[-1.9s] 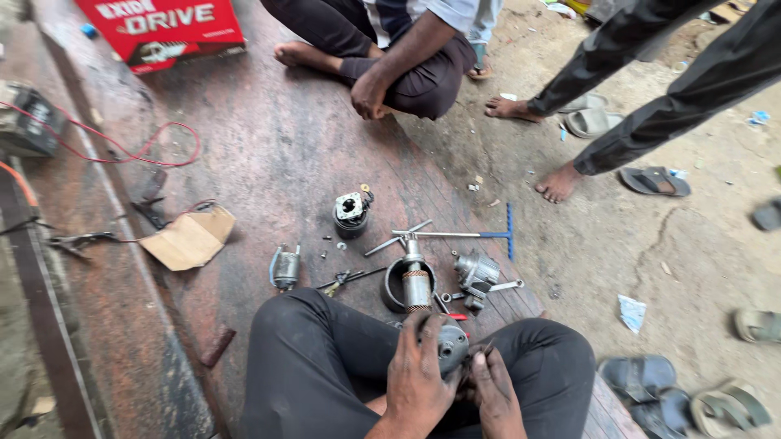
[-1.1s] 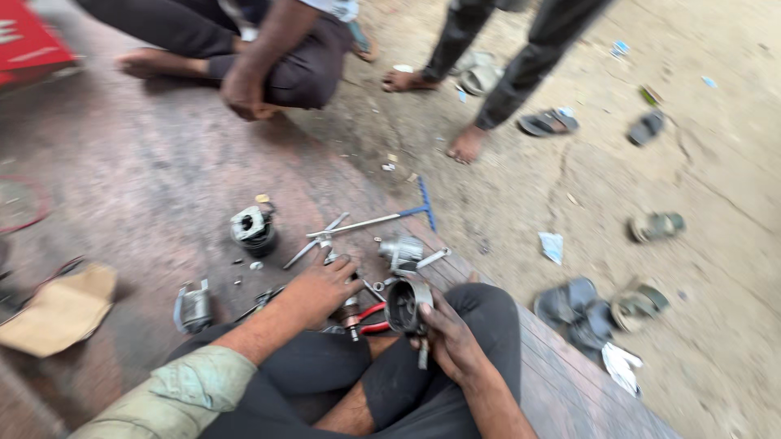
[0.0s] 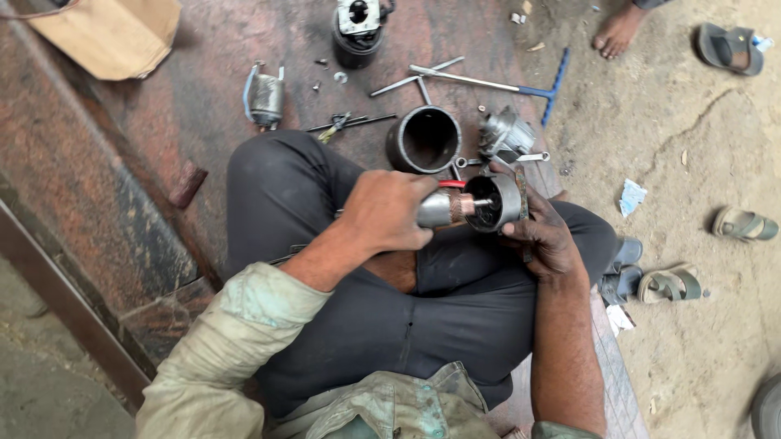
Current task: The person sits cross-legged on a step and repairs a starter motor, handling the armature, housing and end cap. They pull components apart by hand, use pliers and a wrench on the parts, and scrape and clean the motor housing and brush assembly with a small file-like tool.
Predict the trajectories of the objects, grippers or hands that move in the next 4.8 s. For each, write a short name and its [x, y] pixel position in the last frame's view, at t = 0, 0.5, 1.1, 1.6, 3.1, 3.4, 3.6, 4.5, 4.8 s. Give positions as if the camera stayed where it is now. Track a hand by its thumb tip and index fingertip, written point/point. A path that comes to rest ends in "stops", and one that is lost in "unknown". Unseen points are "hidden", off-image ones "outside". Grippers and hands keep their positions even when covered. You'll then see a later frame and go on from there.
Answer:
steel armature with copper commutator: [430, 209] [423, 218] [412, 222] [407, 234] [400, 219] [415, 210] stops
round grey metal end cap: [494, 202] [485, 208] [477, 215] [463, 228] [442, 197] [439, 192] [436, 190] [439, 189] [452, 184]
thin rusty flat file blade: [522, 195] [502, 209] [490, 217] [471, 226] [526, 227] [500, 218] [478, 211] [481, 210] [486, 208]
left hand: [425, 230]/[431, 186] [415, 238]/[419, 207] [405, 240]/[411, 212] [393, 252]/[400, 220] [404, 241]/[404, 202] [418, 234]/[417, 190] [422, 234]/[419, 188] [421, 235]/[416, 189] [416, 234]/[415, 193]
right hand: [510, 235]/[495, 165] [488, 244]/[476, 179] [464, 252]/[461, 196] [445, 278]/[447, 207] [527, 197]/[497, 202] [483, 209]/[476, 176] [449, 227]/[462, 188] [449, 229]/[453, 198] [455, 224]/[456, 194]

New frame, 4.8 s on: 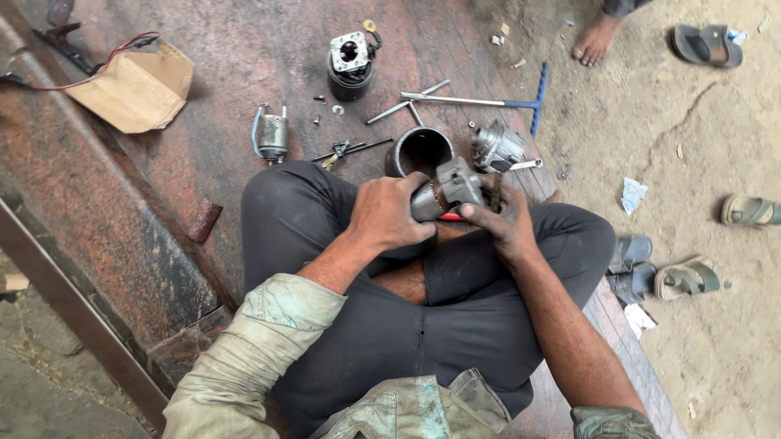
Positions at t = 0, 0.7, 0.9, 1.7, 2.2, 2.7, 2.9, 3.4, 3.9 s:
steel armature with copper commutator: [422, 204] [388, 159] [391, 174] [416, 184] [424, 178] [429, 166] [437, 163] [450, 159] [452, 135]
round grey metal end cap: [459, 184] [459, 110] [501, 80] [409, 51] [409, 51] [409, 51] [409, 51] [409, 51] hidden
thin rusty flat file blade: [495, 193] hidden hidden [462, 113] [482, 158] [481, 186] [480, 185] [476, 182] [502, 167]
left hand: [429, 226]/[423, 186] [396, 183]/[376, 146] [399, 196]/[379, 163] [426, 204]/[394, 169] [444, 191]/[402, 161] [455, 185]/[409, 153] [456, 186]/[411, 155] [476, 183]/[432, 125] [470, 164]/[459, 102]
right hand: [466, 211]/[464, 184] [448, 109]/[450, 125] [476, 71]/[476, 85] [449, 117]/[451, 102] [481, 169]/[482, 161] [471, 176]/[478, 152] [487, 166]/[485, 145] [479, 185]/[472, 169] [499, 154]/[484, 128]

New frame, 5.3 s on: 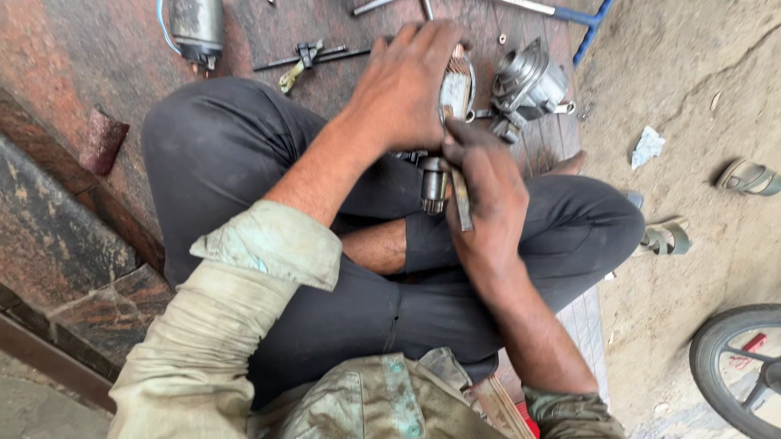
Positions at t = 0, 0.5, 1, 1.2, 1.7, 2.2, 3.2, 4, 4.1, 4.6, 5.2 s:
steel armature with copper commutator: [451, 98] [458, 124] [467, 140] [472, 143] [481, 158] [481, 170] [459, 210] [501, 280] [510, 298] [551, 336] [476, 273]
thin rusty flat file blade: [458, 183] [467, 169] [472, 185] [471, 202] [473, 210] [475, 185] [469, 222] [547, 200] [537, 214] [534, 207] [536, 213]
left hand: [448, 125]/[458, 27] [457, 152]/[467, 55] [458, 149]/[468, 52] [463, 153]/[472, 53] [463, 160]/[475, 63] [471, 172]/[481, 64] [470, 191]/[472, 76] [506, 175]/[491, 121] [509, 168]/[500, 127] [492, 202]/[461, 142] [451, 220]/[414, 149]
right hand: [454, 152]/[456, 137] [462, 168]/[463, 145] [468, 188]/[470, 162] [469, 189]/[473, 162] [468, 191]/[474, 166] [470, 193]/[475, 161] [464, 224]/[468, 183] [552, 187]/[549, 164] [550, 193]/[538, 170] [532, 204]/[505, 198] [540, 206]/[513, 203]

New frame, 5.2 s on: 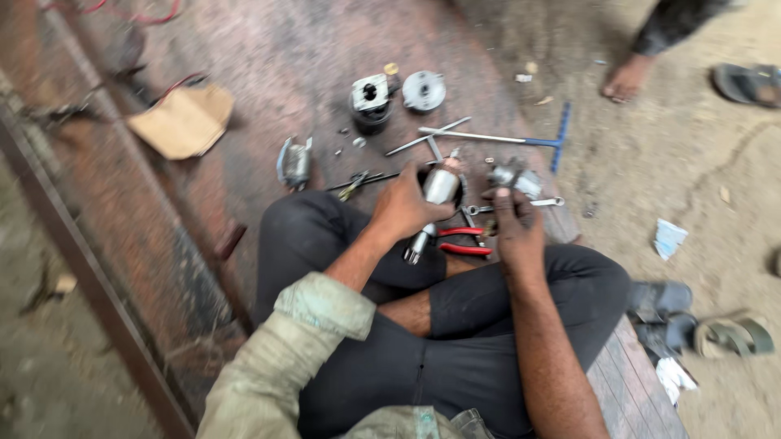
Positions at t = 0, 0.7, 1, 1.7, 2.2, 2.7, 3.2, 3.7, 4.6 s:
steel armature with copper commutator: [439, 189] [247, 124] [231, 164] [236, 175] [239, 183] stops
thin rusty flat file blade: [502, 198] [515, 190] [502, 186] [477, 191] [463, 187] [471, 184] [498, 198] [552, 195] [603, 172]
black motor housing with brush holder: [371, 104] [371, 104] [371, 104] [371, 104] [360, 74] [370, 72] [450, 235] [470, 244] [479, 244]
left hand: [447, 210]/[419, 170] [276, 129]/[238, 101] [257, 160]/[213, 147] [321, 122]/[278, 98] [388, 88]/[333, 35] [367, 26]/[378, 43] [420, 195]/[468, 200] [449, 212]/[481, 230] [476, 236]/[479, 216]
right hand: [501, 189]/[487, 195] [512, 181]/[499, 183] [491, 183]/[497, 163] [466, 202]/[475, 193] [441, 194]/[458, 185] [455, 188]/[468, 181] [512, 178]/[500, 179] [553, 174]/[573, 146] [579, 166]/[560, 165]

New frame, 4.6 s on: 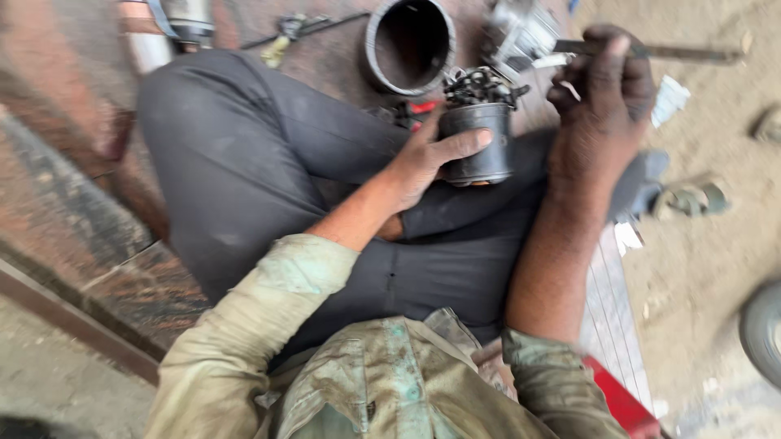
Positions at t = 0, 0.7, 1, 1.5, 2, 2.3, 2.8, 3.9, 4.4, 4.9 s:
thin rusty flat file blade: [647, 51] [558, 185] [557, 185] [547, 185] [547, 190] [550, 196] [523, 198] [540, 201] [555, 133] hidden
black motor housing with brush holder: [476, 134] [457, 140] [457, 142] [458, 142] [457, 142] [460, 142] [461, 140] [438, 39] [415, 33] [417, 30]
left hand: [482, 137]/[482, 103] [454, 109]/[492, 123] [453, 112]/[489, 130] [448, 116]/[467, 119] [461, 120]/[468, 110] [467, 125]/[466, 111] [467, 131]/[451, 117] [487, 100]/[439, 11] [465, 82]/outside [470, 67]/outside
right hand: [621, 43]/[594, 38] [522, 179]/[536, 176] [518, 176]/[533, 174] [509, 175]/[521, 174] [509, 181]/[522, 180] [508, 187]/[523, 186] [489, 188]/[504, 186] [502, 195]/[516, 192] [556, 129]/[522, 142] [491, 34]/[480, 4]

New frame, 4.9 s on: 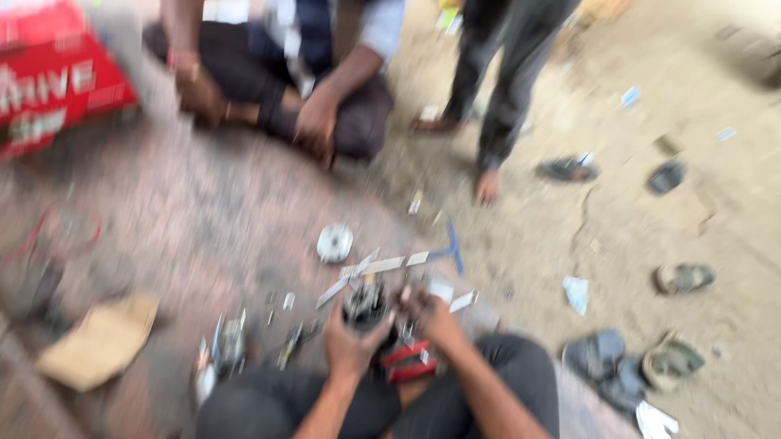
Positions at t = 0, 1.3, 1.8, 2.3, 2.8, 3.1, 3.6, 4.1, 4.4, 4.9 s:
thin rusty flat file blade: hidden [403, 282] [403, 282] [399, 278] [399, 279] [399, 279] [398, 279] [468, 266] [553, 251] [499, 291]
right hand: [400, 297]/[390, 285] [381, 309]/[393, 310] [373, 323]/[393, 309] [364, 333]/[386, 305] [364, 337]/[384, 304] [364, 337]/[385, 304] [363, 335]/[384, 304] [393, 298]/[401, 296] [567, 268]/[524, 295] [517, 305]/[475, 339]

